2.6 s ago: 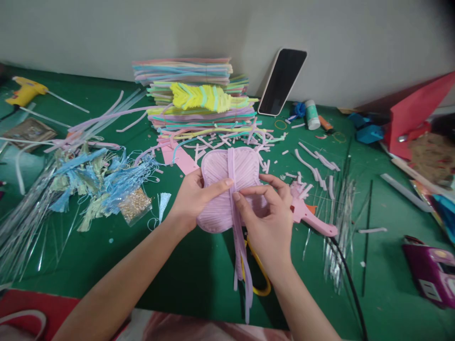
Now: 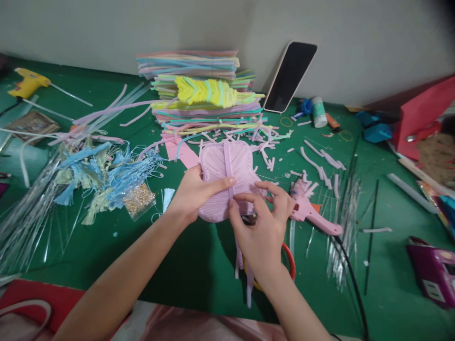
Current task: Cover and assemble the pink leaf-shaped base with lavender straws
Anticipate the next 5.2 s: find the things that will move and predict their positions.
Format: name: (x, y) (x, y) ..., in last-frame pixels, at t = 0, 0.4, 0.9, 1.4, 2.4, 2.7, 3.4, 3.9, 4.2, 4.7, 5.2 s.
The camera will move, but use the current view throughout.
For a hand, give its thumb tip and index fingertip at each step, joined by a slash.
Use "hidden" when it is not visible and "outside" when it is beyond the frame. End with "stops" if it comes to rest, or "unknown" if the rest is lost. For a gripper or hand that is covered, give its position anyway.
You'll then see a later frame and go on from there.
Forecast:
left hand: (238, 183)/(228, 169) (233, 179)/(224, 166) (236, 182)/(227, 171) (235, 178)/(225, 168) (235, 179)/(224, 167) (239, 195)/(230, 174) (231, 178)/(221, 168) (235, 183)/(226, 176) (238, 195)/(230, 173) (239, 196)/(233, 175) (242, 198)/(233, 177)
right hand: (235, 201)/(238, 199) (252, 204)/(254, 200) (232, 211)/(230, 214) (226, 215)/(230, 212) (228, 213)/(229, 213) (228, 212)/(230, 210) (284, 192)/(280, 195) (275, 198)/(276, 208) (272, 194)/(281, 205) (240, 189)/(256, 167) (234, 188)/(247, 174)

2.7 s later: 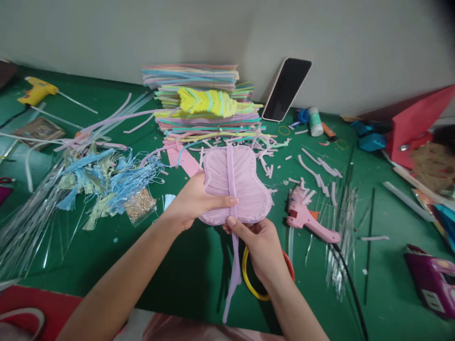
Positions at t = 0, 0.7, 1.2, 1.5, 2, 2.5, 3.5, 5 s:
pink leaf-shaped base with lavender stem: (233, 187) (228, 183) (230, 194) (232, 193) (232, 192) (232, 195) (233, 196) (225, 214)
left hand: (239, 203)/(230, 181) (231, 185)/(221, 175) (235, 191)/(226, 183) (237, 203)/(230, 180) (239, 204)/(233, 183) (241, 206)/(233, 184) (237, 191)/(228, 183) (232, 193)/(227, 183)
right hand: (228, 219)/(230, 217) (282, 200)/(279, 203) (273, 206)/(274, 215) (270, 202)/(279, 213) (239, 196)/(255, 175) (234, 196)/(246, 182) (240, 193)/(236, 186) (233, 182)/(230, 184)

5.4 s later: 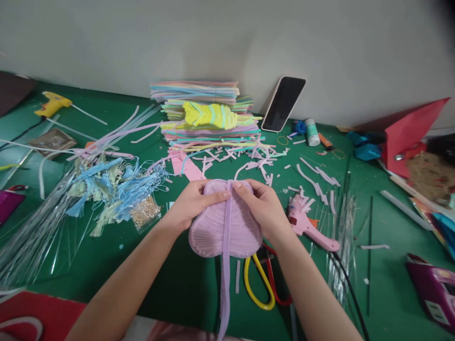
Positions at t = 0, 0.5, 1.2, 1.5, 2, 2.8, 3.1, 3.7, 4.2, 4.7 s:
pink leaf-shaped base with lavender stem: (227, 220) (227, 221) (226, 188) (228, 186) (226, 186) (219, 196) (220, 199) stops
pink hot glue gun: (304, 224) (304, 224) (304, 224) (304, 224) (304, 224) (306, 224) (310, 220) (358, 197) (349, 231) (326, 228)
left hand: (235, 196)/(230, 192) (235, 198)/(228, 195) (231, 194)/(224, 179) (231, 193)/(223, 179) (231, 190)/(223, 182) (224, 192)/(211, 178) (206, 174)/(206, 166) (266, 200)/(261, 204) outside/(385, 327) (406, 334)/outside
right hand: (234, 185)/(232, 191) (228, 185)/(228, 190) (252, 186)/(246, 185) (231, 212)/(230, 216) (227, 215)/(228, 219) (306, 230)/(307, 218) (313, 230)/(315, 214) (317, 204)/(314, 211) (292, 227)/(289, 219) (287, 232)/(290, 214)

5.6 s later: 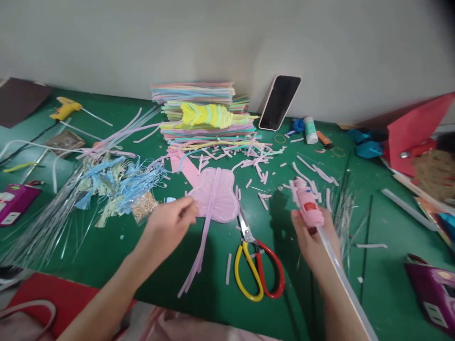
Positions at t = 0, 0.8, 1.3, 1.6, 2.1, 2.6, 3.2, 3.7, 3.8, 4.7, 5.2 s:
pink leaf-shaped base with lavender stem: (213, 195) (215, 198) (221, 202) (232, 151) (253, 157) (251, 149) (176, 111) (238, 186) (239, 188) (233, 190) (230, 186)
pink hot glue gun: (308, 205) (310, 192) stops
scissors with yellow and red handles: (253, 255) (253, 255) (253, 255) (253, 255) (253, 255) (253, 255) (263, 246) (308, 197) (298, 189) (335, 206) (325, 204)
left hand: (203, 210)/(197, 226) (225, 187)/(206, 179) (233, 189)/(227, 176) (244, 157)/(230, 156) (243, 163)/(268, 158) (253, 152)/(239, 158) (179, 91)/(178, 93) (260, 166)/(256, 167) (262, 162)/(255, 168) (253, 177)/(237, 174) (259, 171)/(246, 177)
right hand: (293, 212)/(302, 209) (259, 202)/(260, 193) (246, 181)/(248, 172) (276, 168)/(289, 140) (266, 180)/(278, 160) (288, 168)/(303, 144) (261, 266)/(260, 234) (276, 195)/(298, 181) (267, 188)/(290, 175) (306, 212)/(329, 180) (312, 205)/(318, 182)

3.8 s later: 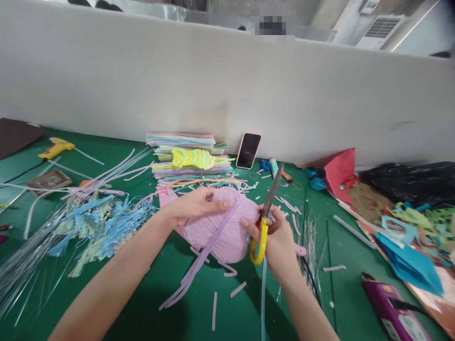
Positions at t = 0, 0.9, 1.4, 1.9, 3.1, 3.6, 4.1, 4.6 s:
scissors with yellow and red handles: (264, 224) (290, 234) (280, 232) (280, 231) (288, 218) (284, 218) (255, 266) (241, 250)
left hand: (235, 205)/(233, 207) (231, 216)/(219, 212) (234, 211)/(226, 214) (235, 211)/(225, 216) (231, 216)/(227, 213) (229, 213)/(228, 208) (231, 209)/(225, 211) (229, 203)/(220, 208)
right hand: (242, 224)/(259, 211) (273, 242)/(286, 215) (276, 236)/(277, 217) (274, 235)/(275, 219) (281, 218)/(289, 213) (270, 241)/(280, 205) (255, 261)/(249, 242) (245, 209)/(234, 213)

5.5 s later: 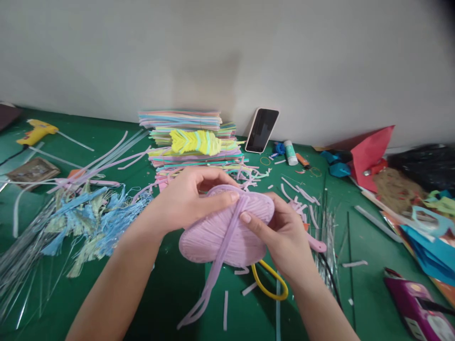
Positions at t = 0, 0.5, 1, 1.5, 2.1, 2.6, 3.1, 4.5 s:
pink leaf-shaped base with lavender stem: (227, 227) (225, 225) (222, 228) (229, 233) (230, 237) (232, 238) (233, 238) (209, 251)
scissors with yellow and red handles: (267, 273) (267, 273) (267, 273) (267, 273) (267, 273) (267, 273) (267, 273) (337, 237)
left hand: (241, 196)/(240, 195) (237, 186)/(234, 193) (234, 188)/(233, 195) (226, 194)/(227, 195) (220, 193)/(226, 198) (226, 190)/(233, 192) (230, 206)/(234, 210) (233, 236)/(232, 224)
right hand: (242, 214)/(247, 208) (239, 210)/(242, 204) (234, 210)/(237, 204) (232, 212)/(240, 212) (233, 213)/(236, 211) (240, 219)/(241, 214) (241, 218)/(242, 211) (339, 230)/(323, 209)

